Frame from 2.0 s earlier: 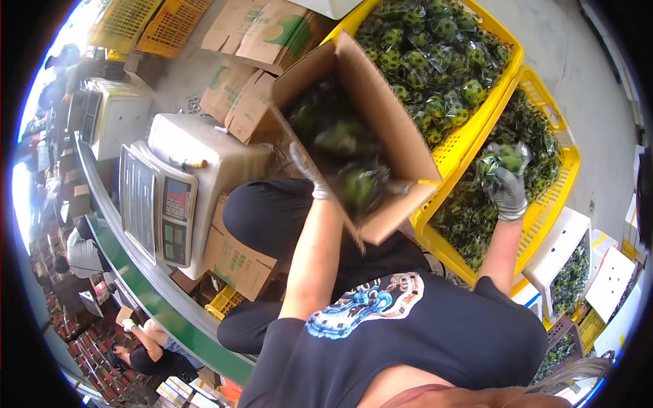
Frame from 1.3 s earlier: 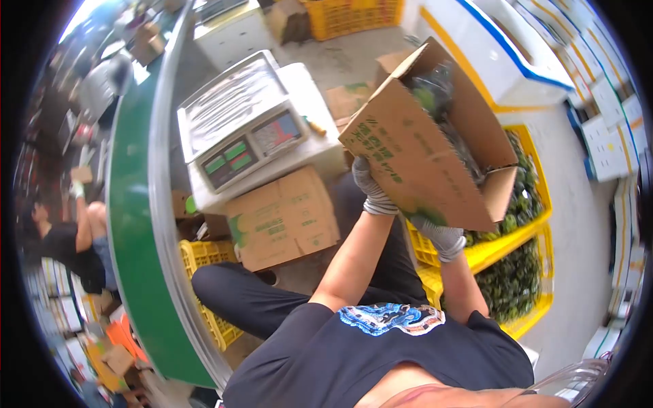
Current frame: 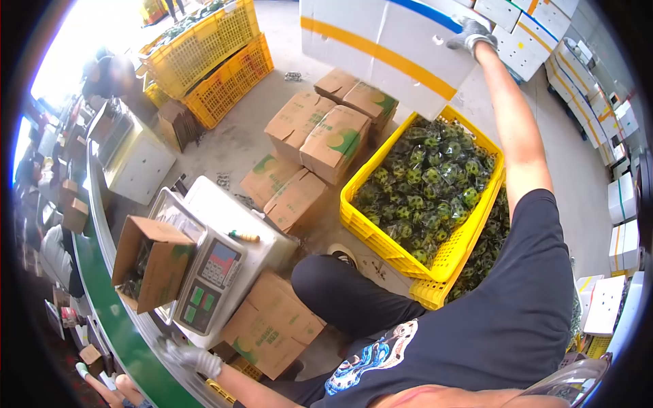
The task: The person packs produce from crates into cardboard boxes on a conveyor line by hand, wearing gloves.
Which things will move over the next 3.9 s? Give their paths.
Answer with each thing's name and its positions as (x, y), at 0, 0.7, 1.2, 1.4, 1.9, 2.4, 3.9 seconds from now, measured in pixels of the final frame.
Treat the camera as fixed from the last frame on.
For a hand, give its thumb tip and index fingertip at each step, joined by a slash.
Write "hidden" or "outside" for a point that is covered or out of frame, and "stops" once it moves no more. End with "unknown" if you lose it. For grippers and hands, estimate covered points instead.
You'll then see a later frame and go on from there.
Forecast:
white foam box with blue rim: (393, 46) (411, 50) (403, 70) stops
tied bundle of flat cartons: (357, 97) (357, 97) (357, 97) (360, 92) (352, 83) (351, 80) (275, 170)
left hand: (165, 341)/(155, 336) (225, 362)/(207, 363) (281, 288)/(266, 279) (291, 297)/(278, 284) (292, 317)/(278, 308) (286, 313)/(273, 305) (291, 202)/(271, 193)
right hand: (453, 43)/(460, 21) (430, 67)/(437, 59) (393, 92)/(399, 93) (379, 101)/(382, 107) (362, 93)/(366, 96) (361, 76)/(365, 76) (360, 109)/(358, 109)

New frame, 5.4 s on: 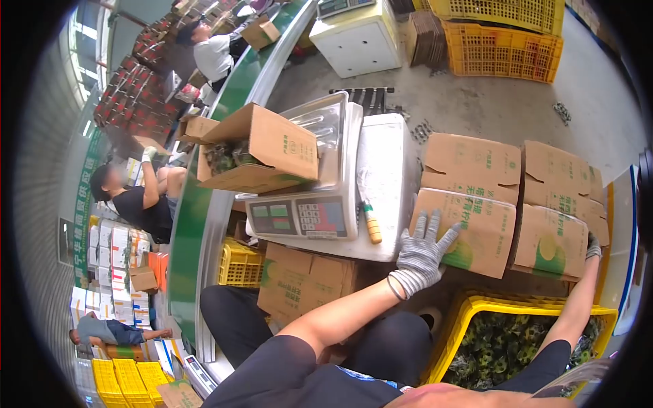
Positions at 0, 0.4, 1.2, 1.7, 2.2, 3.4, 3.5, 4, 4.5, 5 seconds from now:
open cardboard box of limes: (255, 151) (255, 151) (255, 151) (255, 151) (255, 151) (255, 151) (255, 151) (255, 151) (235, 164) (218, 159)
white foam box with blue rim: (622, 250) (622, 250) (622, 250) (631, 255) (628, 243) (628, 226) stops
tied bundle of flat cartons: (597, 219) (616, 199) (458, 181) (445, 171) stops
left hand: (442, 264)/(456, 223) (440, 265)/(453, 223) (415, 260)/(400, 223) (395, 298)/(370, 248) (354, 318)/(346, 289) (329, 356)/(329, 353) (329, 355)/(329, 353) (284, 350)/(288, 347) (209, 169)/(210, 151) (217, 167)/(233, 161)
right hand: (590, 228)/(585, 225) (630, 220)/(627, 214) (477, 274)/(469, 263) unknown

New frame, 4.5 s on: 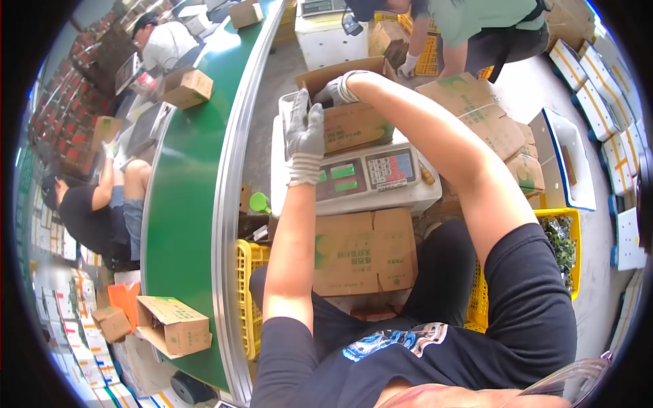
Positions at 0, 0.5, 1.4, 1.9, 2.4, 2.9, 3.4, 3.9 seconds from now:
open cardboard box of limes: (347, 107) (349, 101) (178, 235) (164, 209) (243, 54) stops
brown carton with green print: (362, 251) (362, 251) (362, 251) (362, 251) (367, 253) (379, 260) (374, 268) (387, 260)
left hand: (316, 108)/(304, 94) (319, 109)/(331, 107) (154, 239)/(138, 252) (183, 214)/(160, 235) (326, 242)/(317, 237) (315, 260)/(313, 254) (354, 285)/(336, 263) (341, 282)/(339, 270)
right hand: (334, 114)/(317, 108) (385, 125)/(372, 92) (212, 252)/(212, 207) (312, 252)/(311, 231) (399, 245)/(415, 222) (409, 234)/(430, 210) (398, 279)/(400, 232) (401, 278)/(404, 259)

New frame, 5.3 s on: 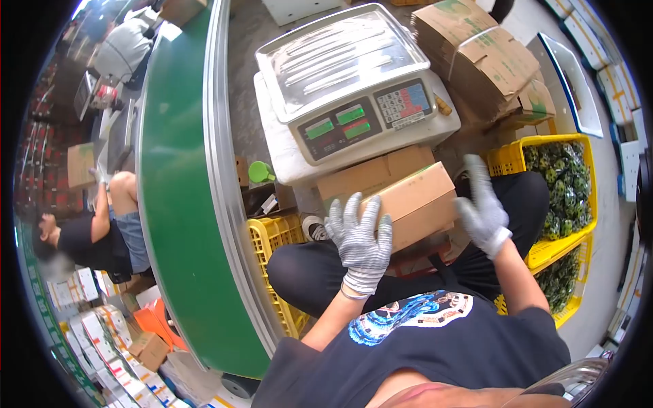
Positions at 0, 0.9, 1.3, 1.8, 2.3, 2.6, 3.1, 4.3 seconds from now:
brown carton with green print: (403, 209) (405, 195) (420, 193) (414, 196) (429, 172) (437, 192) (398, 187) (440, 201)
handful of bagged limes: hidden hidden hidden hidden hidden (557, 275) (425, 190) (459, 216)
left hand: (382, 220)/(373, 200) (410, 210)/(405, 190) (431, 227)/(437, 181) (415, 242)/(396, 203) (401, 206)/(404, 196) (416, 219)/(430, 199) (443, 218)/(445, 201) (444, 227)/(454, 204)
right hand: (467, 198)/(477, 165) (486, 320)/(485, 316) (530, 307)/(541, 304) (528, 260)/(539, 254) (522, 271)/(526, 269) (555, 282)/(565, 266) (548, 271)/(557, 260) (492, 268)/(495, 263)

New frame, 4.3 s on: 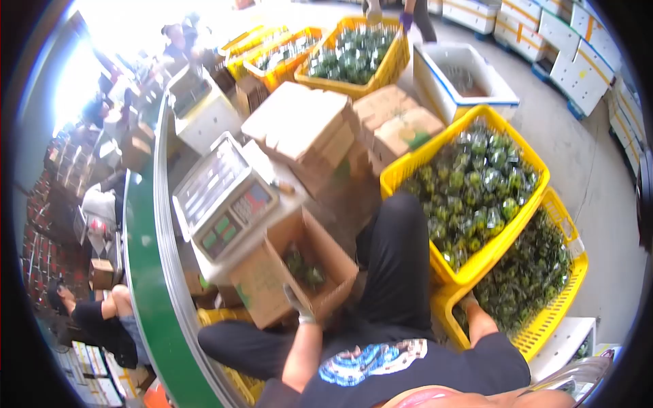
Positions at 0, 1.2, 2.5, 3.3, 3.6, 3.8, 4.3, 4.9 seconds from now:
brown carton with green print: (311, 263) (338, 257) (288, 274) (285, 271) (274, 269) (270, 267) (282, 267) (293, 265)
left hand: (288, 282)/(296, 262) (297, 274)/(313, 253) (273, 296)/(291, 282) (284, 282)/(299, 271) (292, 264)/(307, 253) (294, 260)/(308, 250) (301, 258)/(320, 249) (307, 258)/(329, 248)
right hand: (453, 296)/(458, 289) (516, 288)/(527, 267) (414, 129)/(437, 111) (438, 170)/(445, 153) (489, 303)/(507, 298) (451, 305)/(471, 296) (460, 277)/(479, 272) (498, 252)/(504, 246)

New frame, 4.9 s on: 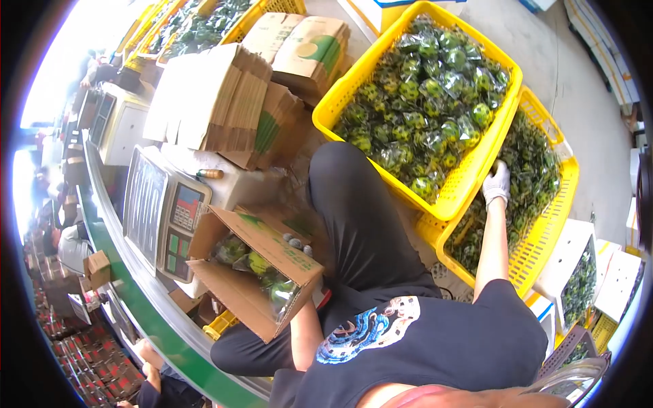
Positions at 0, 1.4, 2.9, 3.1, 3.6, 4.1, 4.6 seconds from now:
brown carton with green print: (255, 270) (211, 253) (224, 286) (226, 274) (234, 268) (239, 267) (254, 269)
yellow crate of bagged limes: (423, 107) (398, 87) (405, 108) stops
left hand: (267, 254)/(285, 235) (226, 236)/(237, 219) (239, 259)/(247, 250) (247, 252)/(259, 237) (252, 246)/(268, 231) (243, 261)/(255, 240) (231, 277)/(238, 249)
right hand: (482, 170)/(488, 161) (325, 89)/(354, 75) (498, 135)/(507, 135) (503, 124)/(501, 132) (503, 136)/(503, 133) (475, 151)/(486, 142) (505, 141)/(507, 139)

